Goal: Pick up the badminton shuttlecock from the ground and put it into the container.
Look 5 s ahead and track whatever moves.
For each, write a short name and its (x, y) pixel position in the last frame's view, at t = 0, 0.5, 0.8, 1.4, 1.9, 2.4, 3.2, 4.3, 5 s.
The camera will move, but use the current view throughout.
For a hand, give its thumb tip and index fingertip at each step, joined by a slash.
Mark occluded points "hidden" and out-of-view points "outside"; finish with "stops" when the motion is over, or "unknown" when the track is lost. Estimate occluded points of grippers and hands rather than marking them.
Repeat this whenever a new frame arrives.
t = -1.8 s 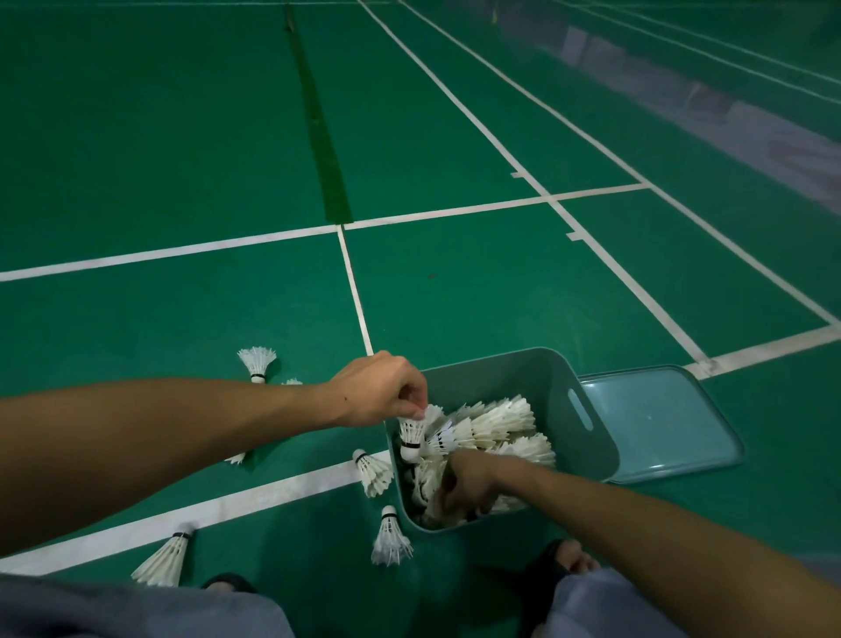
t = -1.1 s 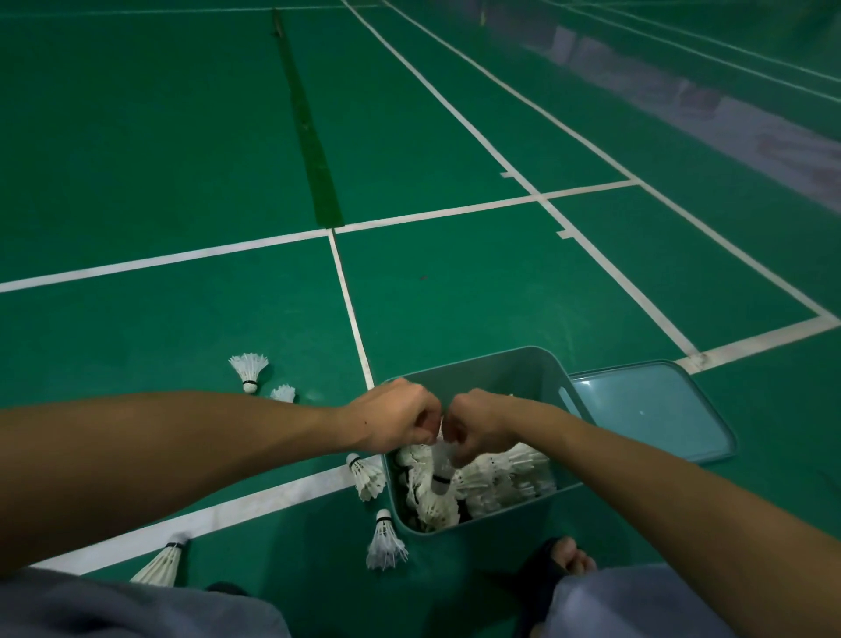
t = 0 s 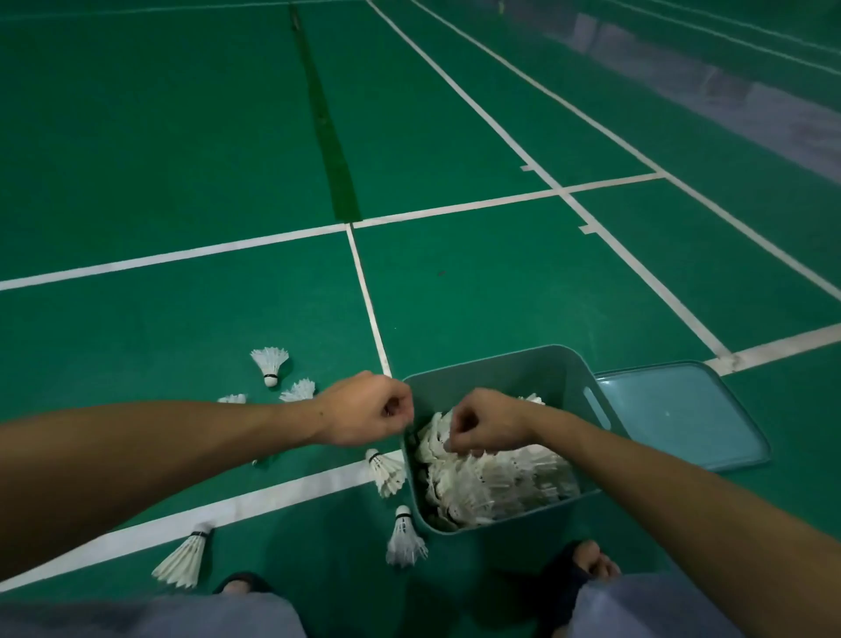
bluish-white shuttlecock: hidden (204, 439) (204, 439) (221, 442) (244, 434) (358, 442) (397, 466) (426, 450) (439, 433)
cream feather shuttlecock: hidden (265, 428) (265, 428) (262, 434) (311, 411) (490, 444) (479, 497) hidden hidden
cream feather shuttlecock: (250, 454) (250, 454) (250, 454) (251, 451) (286, 404) (405, 410) (446, 439) (509, 465) (493, 480)
left hand: (407, 417)/(407, 420) (196, 409)/(194, 416) (197, 460)/(196, 430) (238, 453)/(234, 441) (266, 397)/(243, 417) (391, 396)/(371, 422) (436, 418)/(417, 440) (431, 425)/(442, 422) (446, 430)/(457, 396)
right hand: (447, 444)/(460, 448) (312, 415)/(324, 419) (298, 418)/(297, 418) (273, 445)/(261, 422) (317, 421)/(320, 408) (485, 428)/(503, 427) (487, 504)/(488, 504) (525, 459)/(530, 460) (512, 484)/(507, 475)

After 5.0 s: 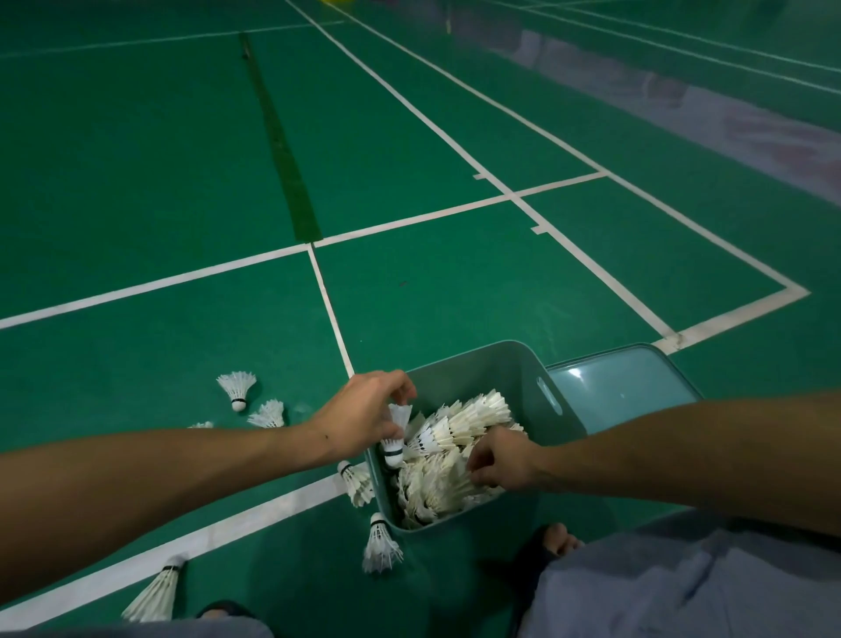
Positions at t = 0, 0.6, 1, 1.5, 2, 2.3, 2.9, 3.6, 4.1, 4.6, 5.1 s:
white shuttlecock: (236, 389) (236, 389) (236, 389) (236, 389) (236, 389) (236, 389) (236, 389) (236, 389) (255, 373) (364, 379) (434, 439)
white shuttlecock: (268, 416) (268, 416) (268, 416) (268, 416) (268, 416) (268, 416) (268, 416) (273, 432) (293, 387) (423, 378) (517, 444)
white shuttlecock: (201, 425) (201, 425) (201, 425) (201, 425) (201, 425) (201, 425) (209, 427) (216, 428) (237, 394) (333, 409) (398, 480)
bluish-white shuttlecock: (396, 434) (425, 436) (486, 417) (492, 457) (494, 469) hidden hidden hidden hidden hidden hidden
left hand: (403, 431)/(412, 398) (434, 431)/(437, 422) (441, 453)/(441, 432) (452, 501)/(456, 473) (445, 481)/(452, 460) (421, 444)/(424, 440) (202, 440)/(201, 443) (219, 409)/(205, 385) (245, 371)/(236, 375) (354, 371)/(341, 375) (427, 438)/(417, 443)
right hand: (474, 476)/(470, 469) (436, 442)/(435, 421) (490, 419)/(499, 425) (499, 469)/(507, 477) (504, 484)/(506, 483) (485, 447)/(491, 449) (315, 410)/(319, 410) (288, 414)/(278, 408) (303, 379)/(306, 381) (432, 370)/(438, 367) (533, 422)/(539, 431)

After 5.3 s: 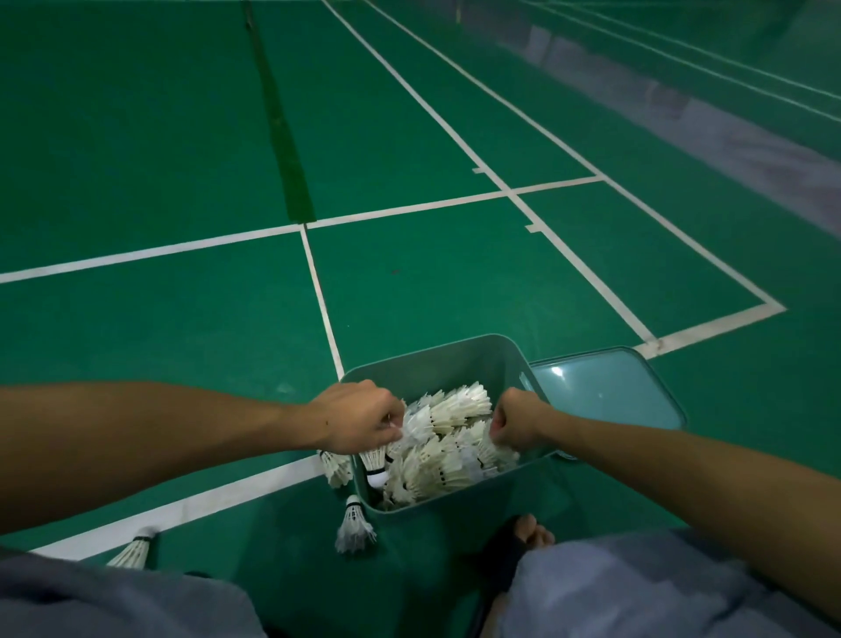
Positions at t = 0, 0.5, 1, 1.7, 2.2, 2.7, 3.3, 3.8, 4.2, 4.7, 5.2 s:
white shuttlecock: (415, 426) (414, 428) (426, 419) (510, 428) (488, 446) hidden hidden hidden hidden hidden hidden
white shuttlecock: (493, 447) (476, 449) hidden hidden hidden hidden hidden hidden hidden hidden hidden
white shuttlecock: (374, 464) (375, 464) (384, 458) (397, 439) (395, 442) (413, 426) (495, 403) (507, 441) (498, 452) hidden hidden
left hand: (405, 425)/(394, 428) (404, 429)/(395, 432) (413, 418)/(407, 423) (407, 415)/(416, 384) (404, 427)/(401, 416) (408, 419)/(408, 417) (421, 440)/(427, 429) (421, 468)/(420, 460) (423, 457)/(422, 454) (364, 401)/(353, 410) (142, 470)/(130, 479)
right hand: (502, 433)/(506, 440) (486, 463)/(485, 461) (452, 424)/(447, 402) (526, 416)/(532, 425) (502, 449)/(511, 456) (462, 416)/(460, 393) (503, 391)/(505, 392) (514, 438)/(516, 436) (513, 452)/(517, 449) (440, 407)/(447, 410) (284, 510)/(286, 508)

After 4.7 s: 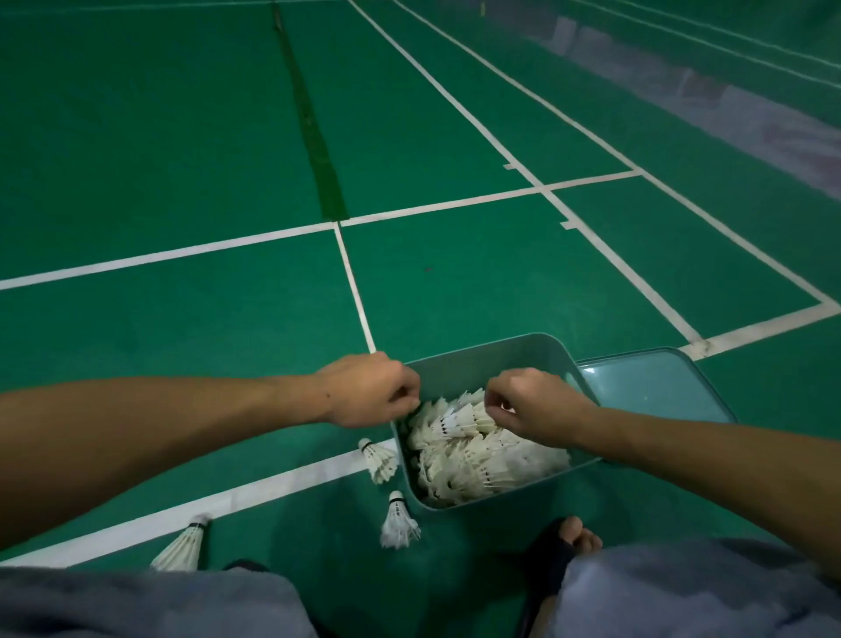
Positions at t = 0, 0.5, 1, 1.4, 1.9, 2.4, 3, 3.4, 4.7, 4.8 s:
long feather shuttlecock: (181, 547) (181, 547) (193, 545) (287, 490) (305, 469) (323, 448) (387, 376) (410, 365) (380, 345) (379, 346)
cream feather shuttlecock: (377, 459) (377, 459) (377, 459) (377, 459) (382, 459) (349, 442) (425, 374) (442, 352) (407, 331) (406, 331)
frayed white shuttlecock: (398, 522) (398, 522) (392, 520) (388, 510) (376, 513) (341, 499) (471, 388) (488, 397) (414, 400) (413, 400)
left hand: (417, 398)/(405, 407) (204, 460)/(193, 468) (208, 545)/(198, 512) (291, 499)/(299, 466) (361, 461)/(381, 438) (344, 456)/(338, 435) (416, 389)/(409, 361) (440, 363)/(427, 344) (404, 344)/(390, 331) (404, 345)/(389, 331)
right hand: (490, 405)/(496, 409) (339, 503)/(340, 501) (380, 551)/(390, 522) (368, 541)/(383, 514) (368, 527)/(373, 508) (337, 514)/(338, 497) (484, 385)/(481, 386) (500, 385)/(493, 381) (429, 399)/(421, 405) (425, 403)/(417, 408)

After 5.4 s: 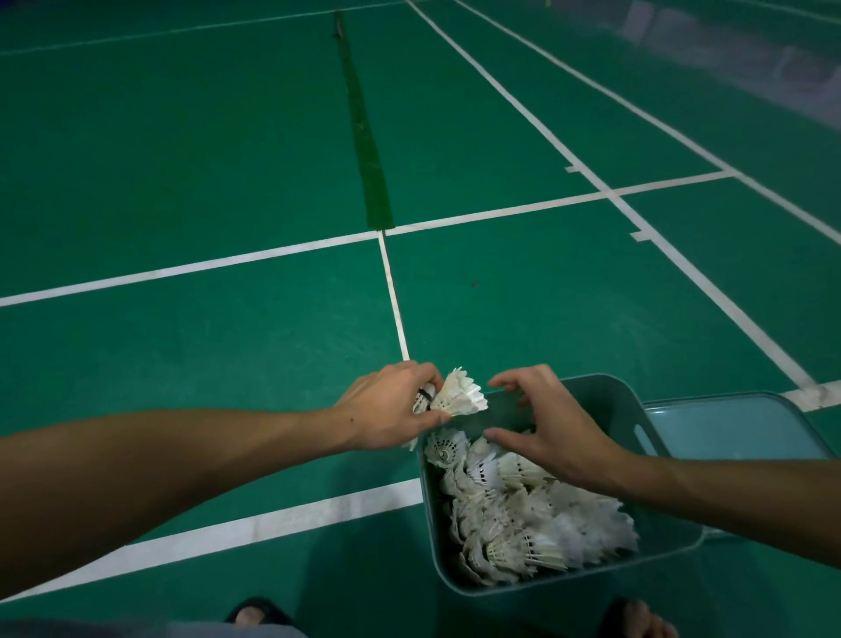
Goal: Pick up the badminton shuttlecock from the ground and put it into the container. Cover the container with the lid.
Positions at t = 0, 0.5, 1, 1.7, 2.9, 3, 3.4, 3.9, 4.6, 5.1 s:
teal plastic lid: (736, 437) (736, 437) (736, 437) (736, 437) (736, 437) (736, 437) (736, 437) (736, 437) (752, 454) (815, 305)
long feather shuttlecock: (420, 405) (419, 391) (399, 405) (418, 411) (468, 438) (472, 436) (473, 436) (475, 437) (475, 437) hidden
cream feather shuttlecock: (456, 393) (481, 414) (458, 435) (452, 445) hidden hidden hidden hidden hidden hidden
left hand: (453, 412)/(442, 388) (437, 386)/(437, 366) (423, 391)/(422, 376) (421, 394)/(407, 378) (472, 472)/(469, 434) (475, 475)/(475, 439) (521, 447)/(506, 419) outside/(804, 479) (770, 467)/(681, 453) (749, 310)/(666, 292)
right hand: (486, 435)/(491, 388) (486, 417)/(489, 420) (465, 444)/(479, 447) (460, 462)/(464, 434) (480, 452)/(489, 453) (482, 458)/(485, 450) (568, 428)/(567, 425) (778, 428)/(777, 417) (802, 490)/(840, 452) outside

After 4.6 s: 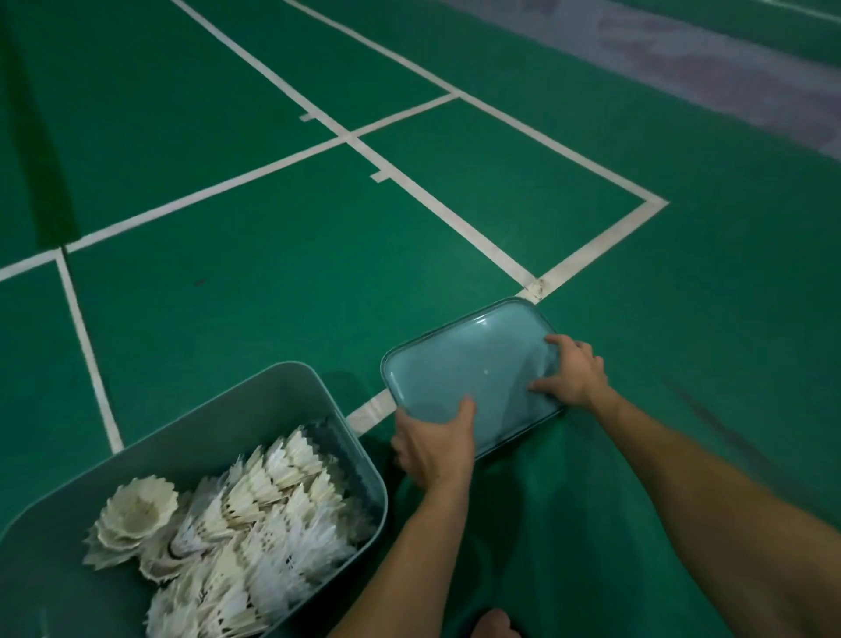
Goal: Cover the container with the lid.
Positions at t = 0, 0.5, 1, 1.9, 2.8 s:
teal plastic lid: (476, 376) (415, 222) (167, 433) (205, 541) (192, 546)
left hand: (470, 394)/(413, 405) (312, 254)/(251, 253) outside outside (152, 599)/(111, 531)
right hand: (526, 389)/(550, 340) (517, 237)/(564, 195) (326, 388)/(314, 341) (382, 481)/(337, 434) (240, 498)/(248, 428)

